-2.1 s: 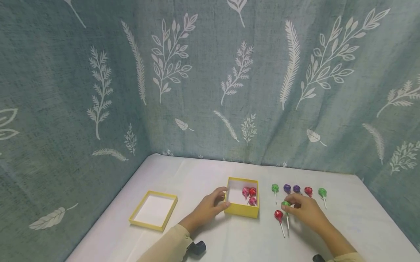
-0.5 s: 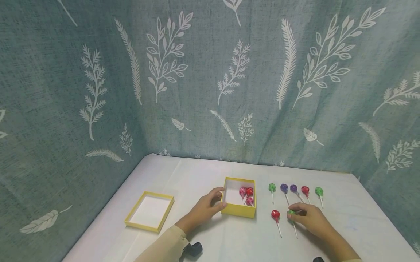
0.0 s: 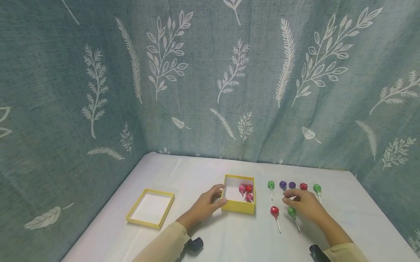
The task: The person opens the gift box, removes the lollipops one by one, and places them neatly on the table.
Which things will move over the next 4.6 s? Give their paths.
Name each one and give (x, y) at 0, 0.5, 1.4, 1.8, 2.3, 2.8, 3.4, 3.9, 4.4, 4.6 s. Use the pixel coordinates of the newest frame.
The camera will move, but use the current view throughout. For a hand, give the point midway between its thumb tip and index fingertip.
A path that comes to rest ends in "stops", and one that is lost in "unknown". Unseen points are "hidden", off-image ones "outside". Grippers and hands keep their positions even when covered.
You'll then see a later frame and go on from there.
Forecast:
pink lollipop: (242, 189) (242, 189) (242, 189) (242, 189) (242, 189) (241, 191) (242, 192) (243, 188) (245, 182) (246, 181)
right hand: (276, 197) (251, 187) (235, 185) (236, 188) (234, 190) (235, 193) (236, 194) (236, 187) (237, 180) (238, 178)

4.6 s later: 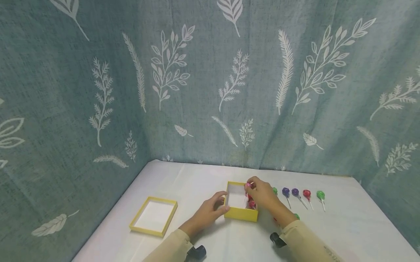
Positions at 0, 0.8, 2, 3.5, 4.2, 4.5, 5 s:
pink lollipop: (248, 187) (270, 190) (304, 210) (310, 221) stops
right hand: (240, 184) (261, 187) (294, 207) (300, 216) (293, 209) (279, 202) (255, 193)

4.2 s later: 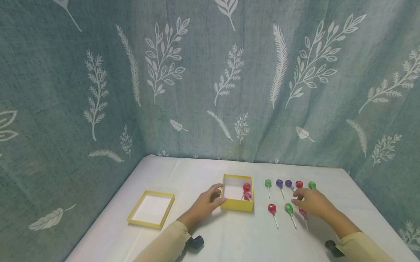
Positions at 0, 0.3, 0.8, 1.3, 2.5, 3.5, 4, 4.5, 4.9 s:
red lollipop: (247, 188) (247, 188) (247, 188) (247, 188) hidden (243, 183) (246, 181) (252, 182) (264, 185)
right hand: (286, 199) (273, 193) (251, 185) (238, 182) (237, 191) (236, 183) (237, 180) (243, 182) (254, 185)

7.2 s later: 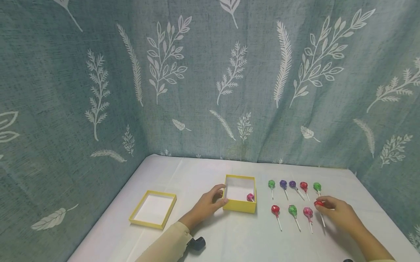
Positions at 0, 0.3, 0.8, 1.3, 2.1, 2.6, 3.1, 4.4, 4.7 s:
right hand: (309, 201) (310, 205) (309, 208) (309, 208) (309, 211) (311, 204) (289, 194) (243, 187) (239, 189)

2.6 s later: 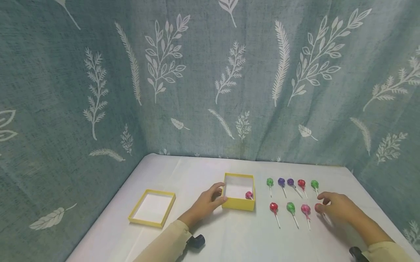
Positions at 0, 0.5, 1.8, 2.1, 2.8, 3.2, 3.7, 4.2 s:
dark pink lollipop: (249, 195) (249, 195) (249, 195) (249, 195) hidden hidden (247, 185) (250, 181)
right hand: (309, 202) (287, 192) (242, 185) (238, 188) (238, 192) (238, 191) (240, 184) (240, 182)

